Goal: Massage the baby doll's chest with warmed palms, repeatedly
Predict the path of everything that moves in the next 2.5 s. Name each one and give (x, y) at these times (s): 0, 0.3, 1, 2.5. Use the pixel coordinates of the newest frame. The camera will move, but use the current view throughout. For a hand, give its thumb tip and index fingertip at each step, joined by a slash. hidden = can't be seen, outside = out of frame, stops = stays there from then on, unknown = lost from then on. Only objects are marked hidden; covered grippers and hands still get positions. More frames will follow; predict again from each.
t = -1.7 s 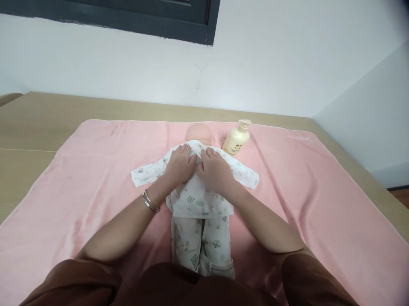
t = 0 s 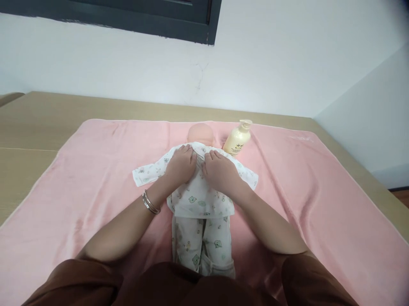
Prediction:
left hand: (195, 155)/(193, 149) (197, 159)/(199, 158) (196, 157)/(194, 147) (165, 131)/(172, 131)
right hand: (204, 163)/(206, 156) (203, 157)/(207, 150) (202, 157)/(207, 145) (199, 164)/(197, 151)

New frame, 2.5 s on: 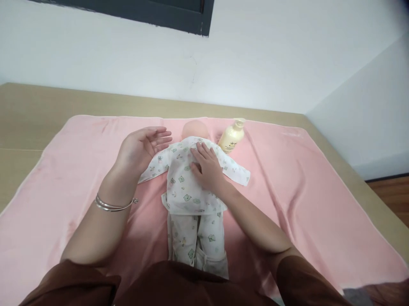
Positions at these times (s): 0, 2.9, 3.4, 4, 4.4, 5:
right hand: (192, 162)/(191, 148) outside outside/(203, 295) outside/(189, 296) outside outside

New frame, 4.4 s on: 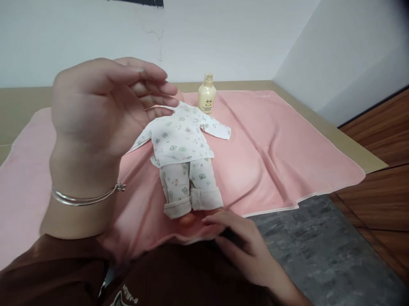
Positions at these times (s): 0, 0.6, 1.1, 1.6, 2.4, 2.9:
left hand: (134, 73)/(160, 77) (195, 128)/(201, 133) (201, 113)/(205, 116) (177, 59)/(187, 71) (172, 54)/(184, 65) (140, 69)/(157, 69)
right hand: (217, 238)/(205, 222) (199, 256)/(183, 253) unknown

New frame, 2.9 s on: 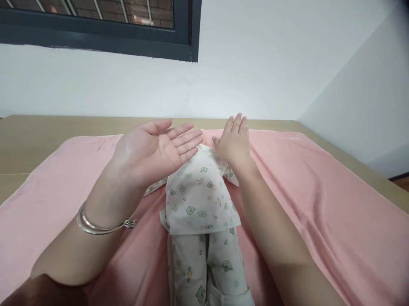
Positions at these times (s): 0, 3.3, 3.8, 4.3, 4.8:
right hand: (211, 134)/(229, 118) (92, 269)/(144, 151) (171, 189)/(165, 136) unknown

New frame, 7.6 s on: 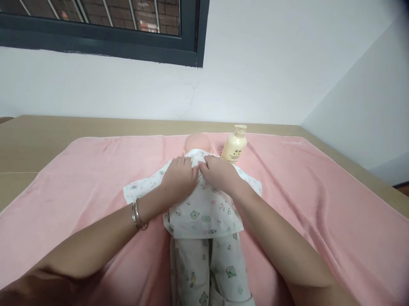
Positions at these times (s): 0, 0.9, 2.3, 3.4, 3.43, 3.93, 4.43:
left hand: (196, 166)/(193, 169) (195, 164)/(193, 163) (195, 166)/(194, 163) (196, 169)/(195, 160) (196, 170)/(196, 160) (200, 173)/(199, 161) (193, 165)/(195, 158)
right hand: (203, 163)/(204, 169) (203, 162)/(206, 164) (202, 167)/(206, 159) (201, 163)/(205, 155) (201, 163)/(205, 155) (204, 162)/(206, 155) (200, 166)/(201, 155)

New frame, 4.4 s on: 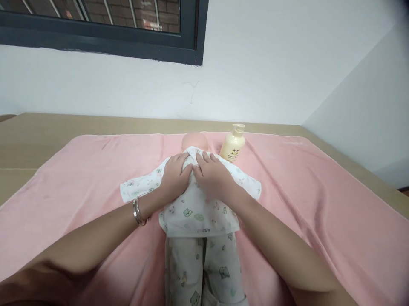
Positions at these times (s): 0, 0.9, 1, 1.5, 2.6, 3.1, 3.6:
left hand: (189, 164)/(191, 157) (184, 165)/(187, 155) (185, 165)/(187, 154) (185, 167)/(187, 154) (196, 157)/(190, 140) (206, 106)/(223, 119) (184, 111)/(210, 120)
right hand: (196, 165)/(198, 154) (194, 164)/(192, 151) (195, 163)/(192, 150) (194, 167)/(190, 154) (246, 133)/(249, 119) (240, 136)/(234, 123) (230, 134)/(229, 125)

